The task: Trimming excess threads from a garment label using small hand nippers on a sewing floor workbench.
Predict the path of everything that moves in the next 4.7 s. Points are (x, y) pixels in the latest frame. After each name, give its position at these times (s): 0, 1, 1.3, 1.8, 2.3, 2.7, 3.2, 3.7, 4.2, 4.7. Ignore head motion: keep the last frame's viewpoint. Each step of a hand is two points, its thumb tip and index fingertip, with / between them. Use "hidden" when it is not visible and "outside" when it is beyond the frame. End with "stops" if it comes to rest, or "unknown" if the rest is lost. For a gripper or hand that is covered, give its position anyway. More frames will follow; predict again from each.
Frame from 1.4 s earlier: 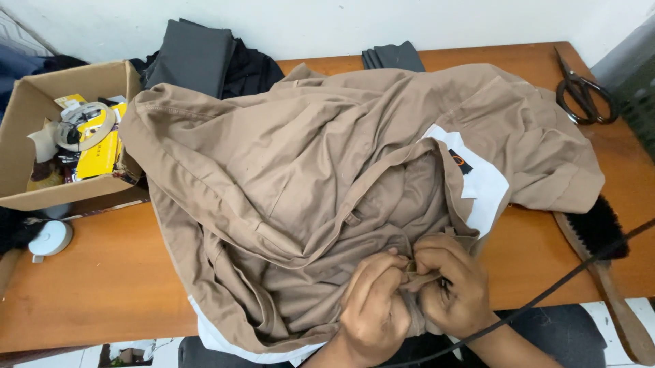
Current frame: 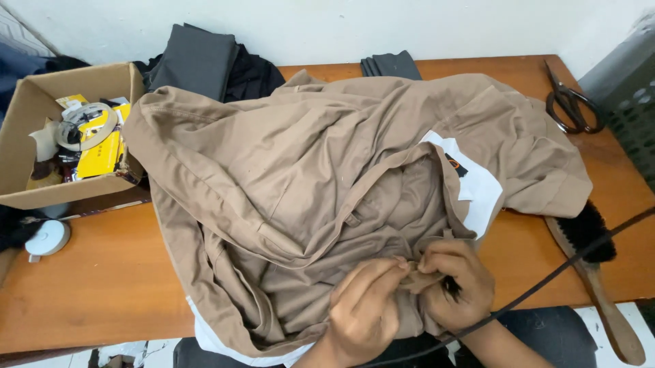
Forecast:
small black thread nippers: (450, 286) (437, 272) (445, 268) (432, 282) (486, 265) (479, 269) (470, 274) (461, 279) (495, 247) (456, 281)
left hand: (378, 280)/(404, 267) (393, 261)/(392, 261) (394, 263)/(398, 253) (401, 266)/(404, 262) (405, 284)/(408, 279) (410, 271)/(408, 254) (411, 277)/(413, 258) (417, 285)/(416, 257) (413, 277)/(425, 259) (401, 276)/(402, 257)
right hand: (423, 266)/(423, 268) (407, 257)/(411, 256) (411, 259)/(408, 246) (411, 265)/(410, 251) (427, 293)/(425, 285) (428, 283)/(420, 270) (434, 269)/(432, 262) (443, 265)/(450, 276) (458, 263)/(446, 261) (426, 270)/(418, 250)

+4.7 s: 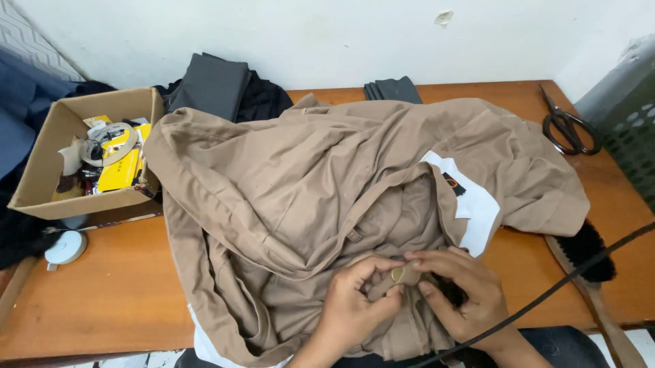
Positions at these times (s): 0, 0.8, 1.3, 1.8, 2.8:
small black thread nippers: (450, 292) (440, 292) (428, 298) stops
left hand: (398, 288)/(399, 270) (404, 284)/(391, 281) (404, 285)/(407, 273) (400, 275)/(407, 278) (394, 277)/(406, 279)
right hand: (422, 282)/(414, 263) (407, 282)/(399, 241) (408, 287)/(398, 259) (414, 280)/(399, 263) (411, 284)/(402, 268)

